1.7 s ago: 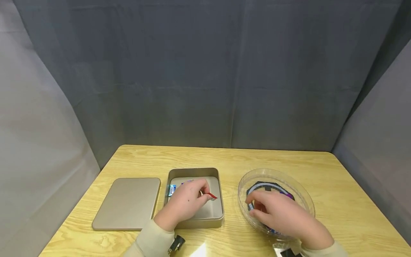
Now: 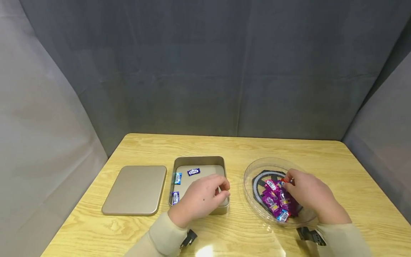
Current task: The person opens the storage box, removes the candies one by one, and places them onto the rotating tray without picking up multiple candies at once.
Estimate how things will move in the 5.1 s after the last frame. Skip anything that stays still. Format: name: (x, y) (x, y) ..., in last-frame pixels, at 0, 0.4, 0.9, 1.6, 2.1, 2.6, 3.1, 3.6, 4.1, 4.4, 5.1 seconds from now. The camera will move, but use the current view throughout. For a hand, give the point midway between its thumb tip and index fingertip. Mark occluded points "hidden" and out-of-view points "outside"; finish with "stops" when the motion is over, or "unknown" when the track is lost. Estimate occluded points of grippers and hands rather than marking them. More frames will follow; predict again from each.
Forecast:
dark blue wrapped candy: (194, 171) (194, 171) (194, 171) (194, 171) (196, 180) (198, 190) (205, 181) (230, 193) (240, 200) (239, 199) (273, 184)
left hand: (234, 190) (232, 190) (220, 181) (210, 179) (207, 181) (201, 186) (213, 181) (236, 192) (239, 197) (241, 198) (232, 191)
right hand: (288, 184) (286, 185) (287, 186) (278, 185) (276, 185) (275, 185) (267, 185) (250, 192) (241, 201) (243, 200) (281, 182)

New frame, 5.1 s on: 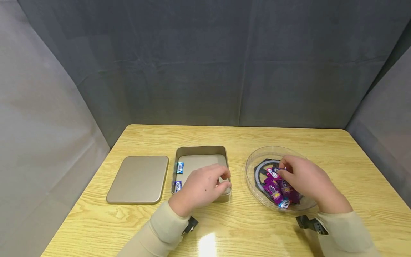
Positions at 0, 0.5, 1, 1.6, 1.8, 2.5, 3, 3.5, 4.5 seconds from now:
dark blue wrapped candy: (275, 173) (276, 179) stops
light blue wrapped candy: (180, 168) (180, 168) (180, 168) (181, 165) (184, 167) (193, 173) (199, 177) (205, 172) (236, 188)
left hand: (235, 180) (232, 180) (216, 170) (206, 172) (207, 172) (204, 172) (204, 173) (210, 170) (237, 184)
right hand: (283, 171) (283, 179) (279, 174) (275, 174) (275, 174) (272, 176) (270, 177) (267, 178) (245, 187)

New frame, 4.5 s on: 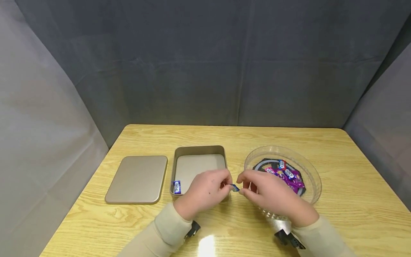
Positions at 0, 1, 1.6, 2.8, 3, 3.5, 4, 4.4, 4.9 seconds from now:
light blue wrapped candy: (234, 188) (270, 169) (282, 174) (279, 178) stops
dark blue wrapped candy: (177, 187) hidden hidden hidden hidden (200, 187) (206, 186) (231, 181) (244, 183)
left hand: (235, 184) (221, 174) (196, 177) (190, 180) (187, 181) (205, 182) (212, 181) (235, 179) (252, 182)
right hand: (243, 186) (272, 169) (286, 171) (278, 173) (278, 173) (277, 172) (274, 172) (259, 176) (250, 183)

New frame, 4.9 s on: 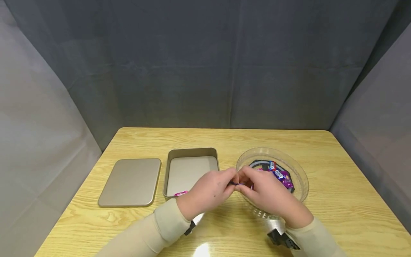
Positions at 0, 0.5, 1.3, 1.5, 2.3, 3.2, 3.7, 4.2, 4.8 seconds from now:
dark blue wrapped candy: (234, 183) (241, 183) (273, 176) (273, 176) hidden hidden hidden hidden hidden
left hand: (243, 183) (242, 183) (231, 188) (228, 187) (208, 196) (207, 200) stops
right hand: (240, 183) (249, 181) (281, 173) (280, 175) (271, 172) (268, 173) stops

